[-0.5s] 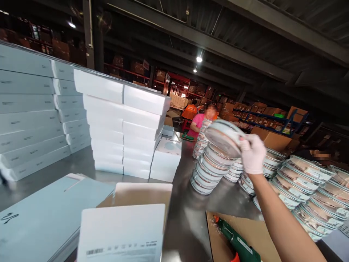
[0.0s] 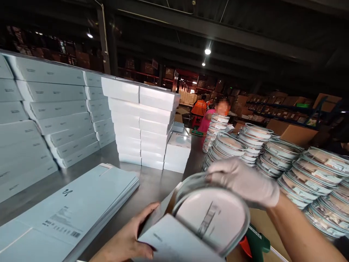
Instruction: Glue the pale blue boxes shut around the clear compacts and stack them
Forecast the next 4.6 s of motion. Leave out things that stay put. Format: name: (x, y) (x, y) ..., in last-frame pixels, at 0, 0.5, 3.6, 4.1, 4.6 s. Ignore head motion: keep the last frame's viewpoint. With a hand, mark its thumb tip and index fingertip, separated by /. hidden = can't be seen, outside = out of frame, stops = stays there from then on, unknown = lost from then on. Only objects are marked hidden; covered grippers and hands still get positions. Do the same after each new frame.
pale blue box: (174, 237) (168, 240) (176, 226) (173, 226) (197, 192)
clear oval compact: (210, 215) (170, 233) hidden hidden hidden
left hand: (149, 261)/(162, 206) outside/(152, 227) (160, 248)/(168, 220) (161, 243)/(168, 237) (137, 205)/(134, 186)
right hand: (207, 175)/(213, 177) (191, 253)/(189, 219) (208, 240)/(217, 193) (191, 242)/(180, 234) (202, 208)/(202, 192)

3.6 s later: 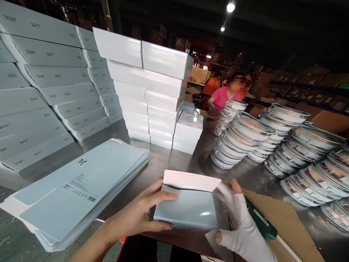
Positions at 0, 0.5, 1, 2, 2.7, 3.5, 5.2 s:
pale blue box: (187, 207) (184, 209) (211, 177) (194, 115) stops
pale blue box: (79, 186) (79, 186) (79, 186) (132, 221) (191, 203) (189, 252) (174, 251)
left hand: (170, 225)/(178, 200) (171, 222)/(179, 219) (146, 183)/(143, 163) (105, 213)/(99, 206) (164, 220)/(173, 172) (173, 256)/(182, 228) outside/(175, 235)
right hand: (222, 229)/(235, 181) (202, 225)/(191, 219) (216, 195)/(217, 178) (178, 213)/(177, 197) (228, 218)/(217, 177) (310, 253)/(309, 254) unknown

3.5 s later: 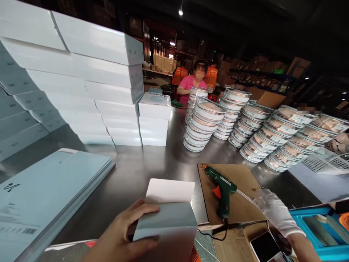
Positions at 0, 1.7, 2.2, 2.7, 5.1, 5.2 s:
green hot glue gun: (222, 185) hidden hidden (205, 188) stops
pale blue box: (165, 226) (155, 228) (152, 233) (155, 239) (159, 204) (162, 211)
clear oval compact: (210, 110) (210, 110) (210, 110) (210, 110) (204, 161) (181, 169)
left hand: (148, 235)/(155, 210) (143, 252)/(147, 217) (136, 251)/(137, 220) outside/(133, 227) (125, 227)/(144, 176) (132, 214)/(148, 172)

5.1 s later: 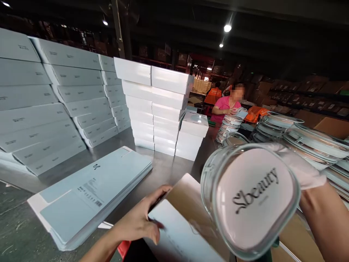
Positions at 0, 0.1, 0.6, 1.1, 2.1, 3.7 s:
green hot glue gun: (252, 231) (252, 231) (252, 231) (247, 217) hidden (261, 232)
pale blue box: (185, 226) (188, 236) (186, 219) (182, 213) (182, 214) (190, 214)
clear oval compact: (251, 198) (230, 200) (186, 210) hidden hidden hidden
left hand: (169, 239)/(180, 191) (176, 228)/(184, 189) (159, 228)/(171, 214) (169, 220)/(175, 199) (172, 224)/(175, 203) (171, 232)/(181, 205)
right hand: (241, 152)/(244, 157) (227, 169)/(237, 178) (206, 247)/(200, 207) (250, 224)/(246, 206) unknown

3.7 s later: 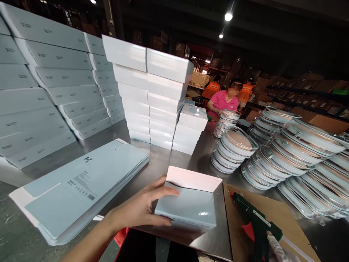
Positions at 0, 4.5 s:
green hot glue gun: (256, 220) (270, 233)
pale blue box: (188, 205) (198, 108)
pale blue box: (85, 186) (193, 202)
right hand: (263, 223)/(264, 228) (234, 203)/(250, 179)

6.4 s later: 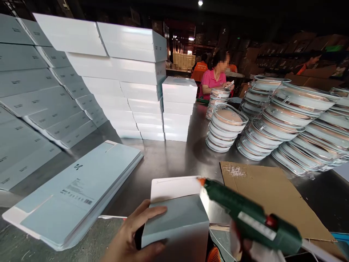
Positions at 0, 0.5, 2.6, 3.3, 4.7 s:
pale blue box: (177, 222) (179, 227) (185, 198) (173, 193) (180, 186)
left hand: (158, 240)/(161, 209) (160, 246)/(166, 216) (164, 215)/(168, 167) (143, 194)/(149, 183) (180, 192)/(179, 173)

